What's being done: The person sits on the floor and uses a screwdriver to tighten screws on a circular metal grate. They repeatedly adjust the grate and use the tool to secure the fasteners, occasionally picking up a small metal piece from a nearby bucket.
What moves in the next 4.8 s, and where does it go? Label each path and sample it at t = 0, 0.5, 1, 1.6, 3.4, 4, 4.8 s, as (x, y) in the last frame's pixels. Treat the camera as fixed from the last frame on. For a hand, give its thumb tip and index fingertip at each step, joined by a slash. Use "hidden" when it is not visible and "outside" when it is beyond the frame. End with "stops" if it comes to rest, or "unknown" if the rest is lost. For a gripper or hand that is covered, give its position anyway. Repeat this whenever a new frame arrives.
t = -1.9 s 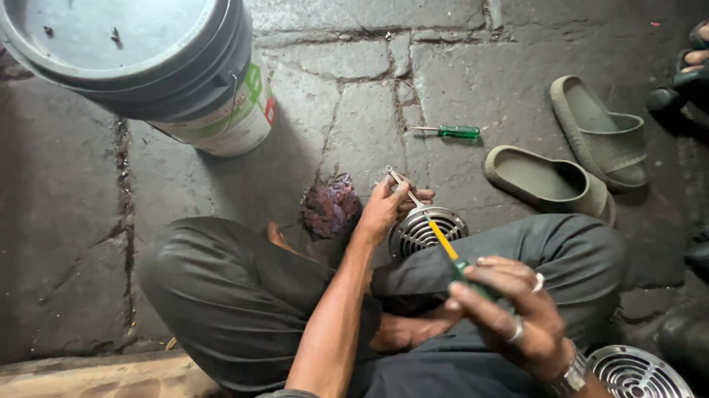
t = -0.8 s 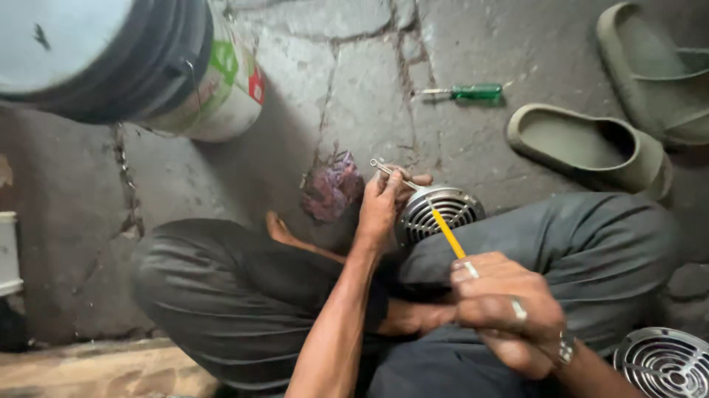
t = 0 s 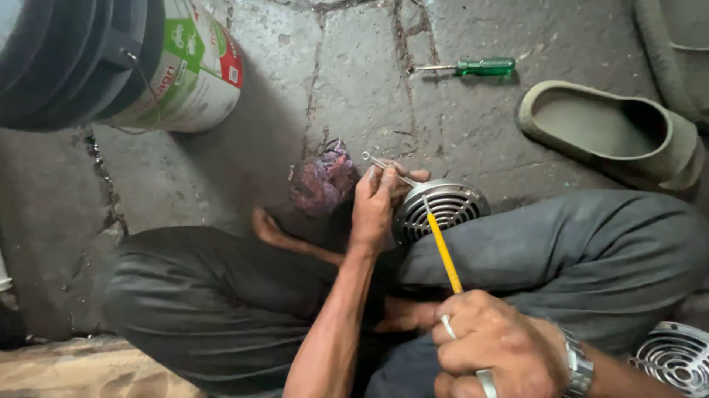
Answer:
long screwdriver with yellow shaft and green handle: (454, 283) (434, 246) (448, 269) (471, 300) hidden hidden (585, 134)
circular metal grate: (442, 214) (435, 194) (437, 213) (435, 216) (475, 168) (458, 171) (450, 164)
small silver wrench: (389, 169) (392, 146) (390, 171) (380, 182) hidden hidden hidden
left hand: (397, 165)/(406, 170) (394, 142)/(404, 152) (393, 170)/(402, 178) (386, 178)/(398, 183) (455, 140)/(456, 146) (453, 135)/(459, 142) (448, 127)/(455, 133)
right hand: (447, 390)/(470, 375) (446, 379)/(397, 372) (461, 382)/(473, 353) (509, 384)/(521, 364) unknown

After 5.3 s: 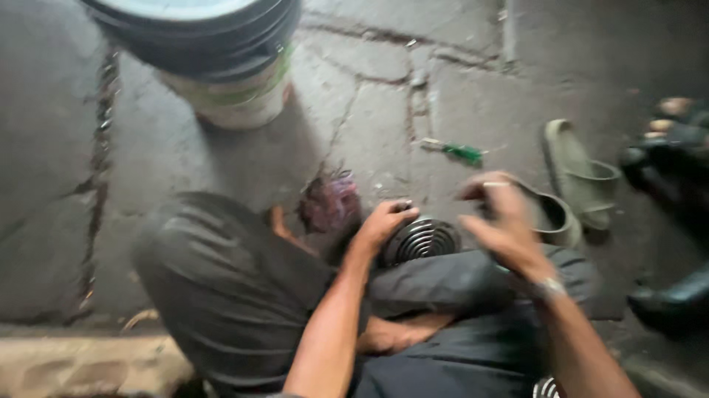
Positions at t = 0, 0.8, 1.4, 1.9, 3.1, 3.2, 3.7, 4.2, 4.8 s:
long screwdriver with yellow shaft and green handle: (502, 258) (460, 295) (462, 302) (459, 295) (453, 312) (449, 307) (454, 298) (456, 283) (459, 281)
left hand: (415, 210)/(417, 215) (423, 238)/(404, 224) (425, 236)/(405, 223) (424, 236)/(406, 226) (420, 238)/(406, 226) (421, 238)/(406, 224) (421, 240)/(409, 224) (414, 238)/(410, 217) (415, 255)/(441, 239)
right hand: (459, 219)/(463, 200) (465, 323)/(496, 343) (469, 330)/(491, 348) (459, 330)/(485, 324) (447, 318)/(464, 312) (443, 314)/(460, 306) (446, 302)/(464, 295) (448, 288)/(463, 278) (463, 301)/(477, 279)

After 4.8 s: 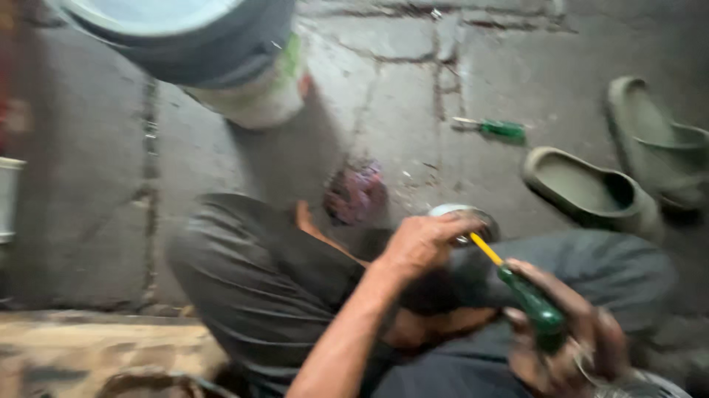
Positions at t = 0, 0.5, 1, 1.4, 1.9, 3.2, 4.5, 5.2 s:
long screwdriver with yellow shaft and green handle: (502, 266) (477, 253) (481, 264) (490, 269) (500, 278) (486, 277) (492, 263) (490, 270)
circular metal grate: (463, 224) (449, 236) stops
small silver wrench: hidden hidden hidden outside (404, 196) (417, 200) (417, 197) (423, 204)
left hand: (454, 240)/(483, 222) outside outside (121, 5)/outside (420, 210)/(419, 205) (437, 216)/(437, 216) (435, 217)/(437, 215) (426, 211)/(432, 203)
right hand: (505, 289)/(520, 265) (477, 261)/(484, 236) (486, 282)/(496, 257) (504, 328)/(509, 304) (521, 341)/(533, 318) (500, 346)/(512, 326) (497, 339)/(509, 313) (520, 328)/(497, 322)

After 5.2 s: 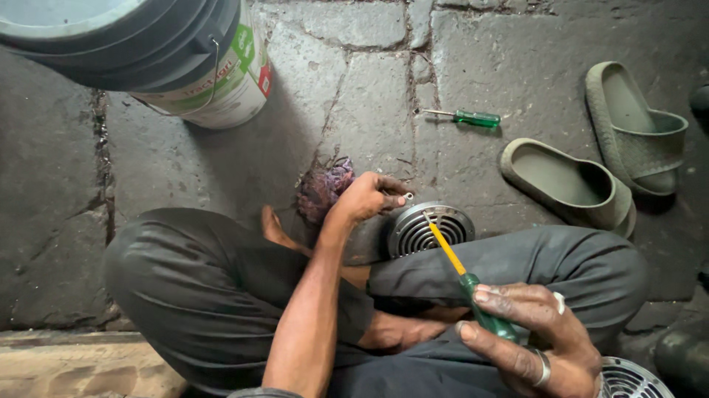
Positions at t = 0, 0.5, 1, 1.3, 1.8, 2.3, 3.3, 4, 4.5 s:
left hand: (404, 203)/(411, 194) (410, 211)/(420, 204) (415, 205)/(417, 207) stops
right hand: (492, 331)/(468, 329) (475, 337)/(466, 333) (475, 346)/(475, 327) (477, 357)/(476, 338) (464, 341)/(471, 333) (477, 357)/(474, 346) (484, 342)/(484, 323) (476, 349)/(476, 334) (478, 335)/(493, 321)

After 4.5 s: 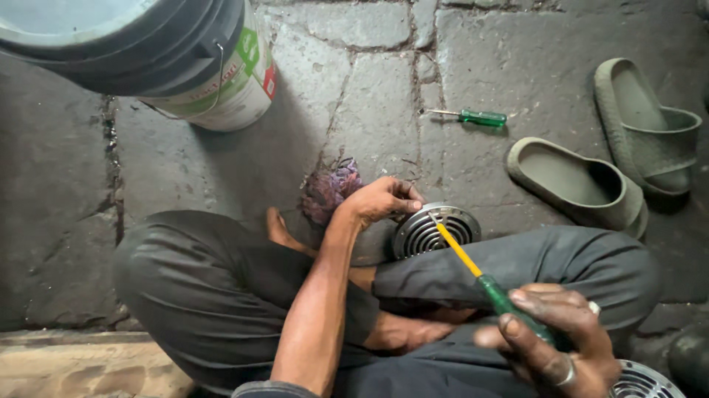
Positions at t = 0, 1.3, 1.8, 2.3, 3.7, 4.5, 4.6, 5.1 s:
long screwdriver with yellow shaft and green handle: (479, 275) (463, 280) (446, 270) (451, 300) (451, 327) (448, 337) (448, 334) (449, 299)
circular metal grate: (436, 233) (437, 232) (436, 234) (433, 247) (435, 254) (434, 252) (433, 251) (430, 240)
left hand: (419, 208)/(419, 208) (419, 206)/(420, 207) (417, 210)/(419, 209) (414, 224)/(415, 222) (415, 232)/(413, 233) (402, 236)/(410, 231) (402, 236)/(411, 230) (395, 227)/(409, 216)
right hand: (485, 337)/(500, 323) (458, 354)/(457, 333) outside/(482, 367) (477, 394)/(485, 378) outside outside outside outside/(466, 393)

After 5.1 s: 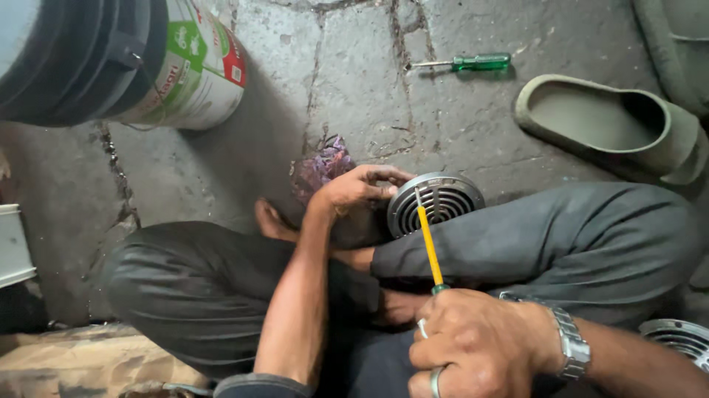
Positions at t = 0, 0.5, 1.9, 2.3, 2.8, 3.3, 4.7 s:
long screwdriver with yellow shaft and green handle: (438, 279) (432, 284) (435, 292) (434, 293) (436, 297) (436, 309) (435, 298)
left hand: (396, 196)/(413, 182) (394, 196)/(411, 179) (400, 168)/(410, 176) (396, 174)/(410, 180) (400, 179)/(412, 184) (400, 184)/(415, 186) (392, 189)/(407, 188)
right hand: outside/(455, 377) outside/(432, 381) (433, 397)/(450, 376) (435, 396)/(445, 378) (436, 397)/(450, 377) (438, 397)/(453, 383) outside/(455, 381)

